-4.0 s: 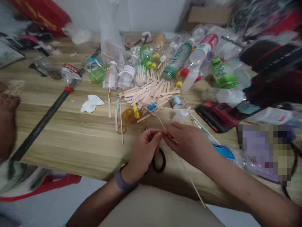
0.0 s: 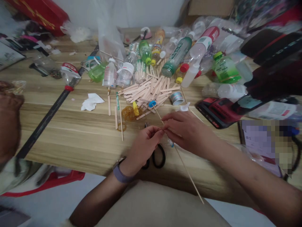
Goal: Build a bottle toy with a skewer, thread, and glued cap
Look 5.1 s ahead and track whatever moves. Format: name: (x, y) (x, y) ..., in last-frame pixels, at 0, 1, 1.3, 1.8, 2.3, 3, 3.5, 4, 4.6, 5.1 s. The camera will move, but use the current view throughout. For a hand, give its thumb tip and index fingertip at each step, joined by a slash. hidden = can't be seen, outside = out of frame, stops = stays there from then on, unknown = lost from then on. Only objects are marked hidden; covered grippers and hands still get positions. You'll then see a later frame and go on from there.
wooden skewer with blue cap and stick propeller: (170, 137) (170, 139) (171, 140) (176, 139) (174, 139) (178, 133) (174, 127) (155, 114) (121, 112) (120, 102)
clear plastic bottle with blue label: (218, 146) (218, 146) (218, 146) (218, 146) (219, 149) (226, 158) (229, 159) (203, 133) (213, 146) (216, 151)
thin pale thread: (164, 129) (164, 130) (165, 128) (173, 131) (182, 134) (183, 145) hidden hidden hidden hidden
left hand: (165, 129)/(163, 136) (161, 129)/(160, 133) (163, 129)/(160, 132) (167, 130)/(161, 137) (169, 126)/(166, 131) (171, 130)/(168, 134) (173, 123)/(165, 127) (159, 115)/(150, 122) (127, 114)/(117, 121) (136, 110)/(131, 117)
right hand: (165, 128)/(165, 131) (178, 143)/(165, 134) (178, 163)/(167, 147) (173, 159)/(166, 138) (179, 165)/(168, 164) (229, 197)/(193, 197) (228, 189)/(188, 175) (187, 167)/(192, 137) (213, 148)/(210, 132) (223, 156)/(208, 137)

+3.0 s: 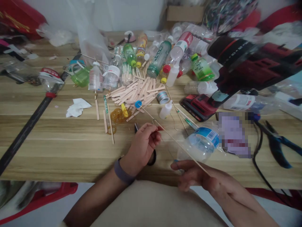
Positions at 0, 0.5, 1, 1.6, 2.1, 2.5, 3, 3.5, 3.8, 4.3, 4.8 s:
wooden skewer with blue cap and stick propeller: (164, 129) (159, 124) (138, 114) (105, 115) (104, 105) (145, 137) (148, 139) (151, 141) (153, 144) (155, 145) (156, 146)
clear plastic bottle with blue label: (199, 145) (201, 145) (182, 126) (193, 136) (194, 141) (194, 132) (184, 135) stops
thin pale thread: (169, 140) hidden hidden hidden hidden hidden hidden (143, 137) (146, 140) (148, 141) (149, 142)
left hand: (157, 127)/(155, 131) (158, 121)/(151, 125) (142, 113)/(134, 121) (112, 115)/(101, 123) (122, 111)/(117, 119) (141, 126)/(138, 130) (144, 131)/(143, 134) (139, 130)/(140, 135) (143, 132)/(143, 136) (145, 130)/(144, 136) (144, 127)/(146, 133)
right hand: (204, 178)/(179, 185) (203, 171)/(173, 166) (173, 160)/(176, 131) (194, 139)/(190, 125) (202, 144)/(189, 130) (205, 133)/(189, 121) (149, 144)/(145, 141) (150, 142)/(143, 138) (151, 142)/(146, 145) (153, 144)/(148, 146) (155, 143)/(151, 147)

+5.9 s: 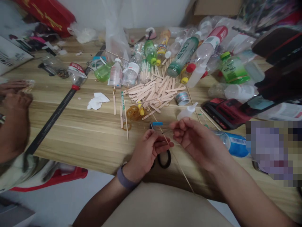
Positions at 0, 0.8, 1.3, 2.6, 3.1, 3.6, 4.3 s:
wooden skewer with blue cap and stick propeller: (172, 151) (176, 155) (178, 162) (178, 161) (175, 156) (175, 155) (172, 153)
thin pale thread: (166, 131) (164, 138) hidden hidden hidden (169, 136) hidden
left hand: (160, 130)/(159, 135) (161, 132)/(159, 142) (165, 138)/(161, 147) (163, 133)/(161, 142) (165, 131)/(165, 139) (168, 133)/(168, 138) (167, 135)/(166, 143)
right hand: (180, 119)/(183, 129) (166, 139)/(168, 147) (172, 143)/(168, 150) (168, 140)/(169, 150) (171, 136)/(165, 135) (168, 136)/(165, 140) (167, 138)/(166, 146)

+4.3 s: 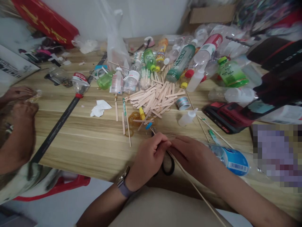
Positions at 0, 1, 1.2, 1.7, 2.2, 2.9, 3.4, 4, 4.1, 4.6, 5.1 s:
left hand: (169, 142)/(169, 150) (167, 139)/(166, 142) (166, 140)/(167, 142) (169, 143)/(168, 142) (169, 143)/(167, 135) (169, 137)/(164, 141) (168, 138)/(164, 142) (165, 143)/(165, 143) (166, 144)/(165, 143) (162, 140)/(165, 141) (164, 140)/(165, 143)
right hand: (170, 145)/(169, 153) (178, 140)/(178, 148) (175, 138)/(174, 147) (166, 134)/(166, 140) (170, 129)/(171, 136) (171, 140)/(168, 144) (167, 141)/(167, 144) (167, 140)/(168, 144) (166, 140)/(168, 145) (168, 139)/(165, 142) (168, 138)/(167, 143)

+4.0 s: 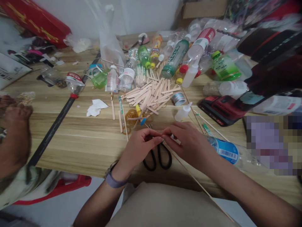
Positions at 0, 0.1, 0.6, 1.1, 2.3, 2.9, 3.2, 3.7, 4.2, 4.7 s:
left hand: (162, 138)/(161, 138) (163, 139)/(161, 138) (159, 135)/(162, 136) (160, 135)/(161, 138) (157, 133)/(155, 140) (159, 134)/(157, 140) (158, 133)/(156, 140) (159, 135)/(156, 142) (159, 135)/(157, 142) (163, 136)/(160, 143)
right hand: (163, 135)/(164, 139) (163, 135)/(164, 140) (164, 134)/(162, 138) (164, 133)/(164, 138) (162, 140)/(162, 144) (163, 138)/(162, 140) (163, 141)/(162, 144) (161, 144)/(162, 145) (162, 144)/(163, 145) (165, 142)/(164, 147)

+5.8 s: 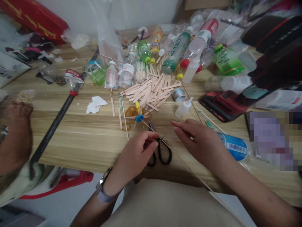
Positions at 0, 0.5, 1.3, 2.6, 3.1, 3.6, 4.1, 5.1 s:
wooden skewer with blue cap and stick propeller: (171, 150) (169, 153) (162, 158) (162, 156) (161, 156) (163, 157) (159, 158) (163, 155)
thin pale thread: (164, 136) (166, 140) (163, 140) (159, 143) (160, 142) (162, 141) (157, 143) (159, 142)
left hand: (155, 142)/(159, 138) (157, 149)/(160, 154) (155, 144)/(150, 154) (155, 141)/(157, 149) (165, 141)/(164, 147) (158, 137)/(153, 144) (154, 140)/(148, 144) (152, 138)/(152, 145)
right hand: (176, 128)/(169, 126) (169, 130)/(169, 135) (167, 130)/(171, 137) (167, 133)/(163, 137) (164, 133)/(157, 138) (173, 131)/(165, 128) (165, 143)/(159, 147) (168, 147)/(170, 154)

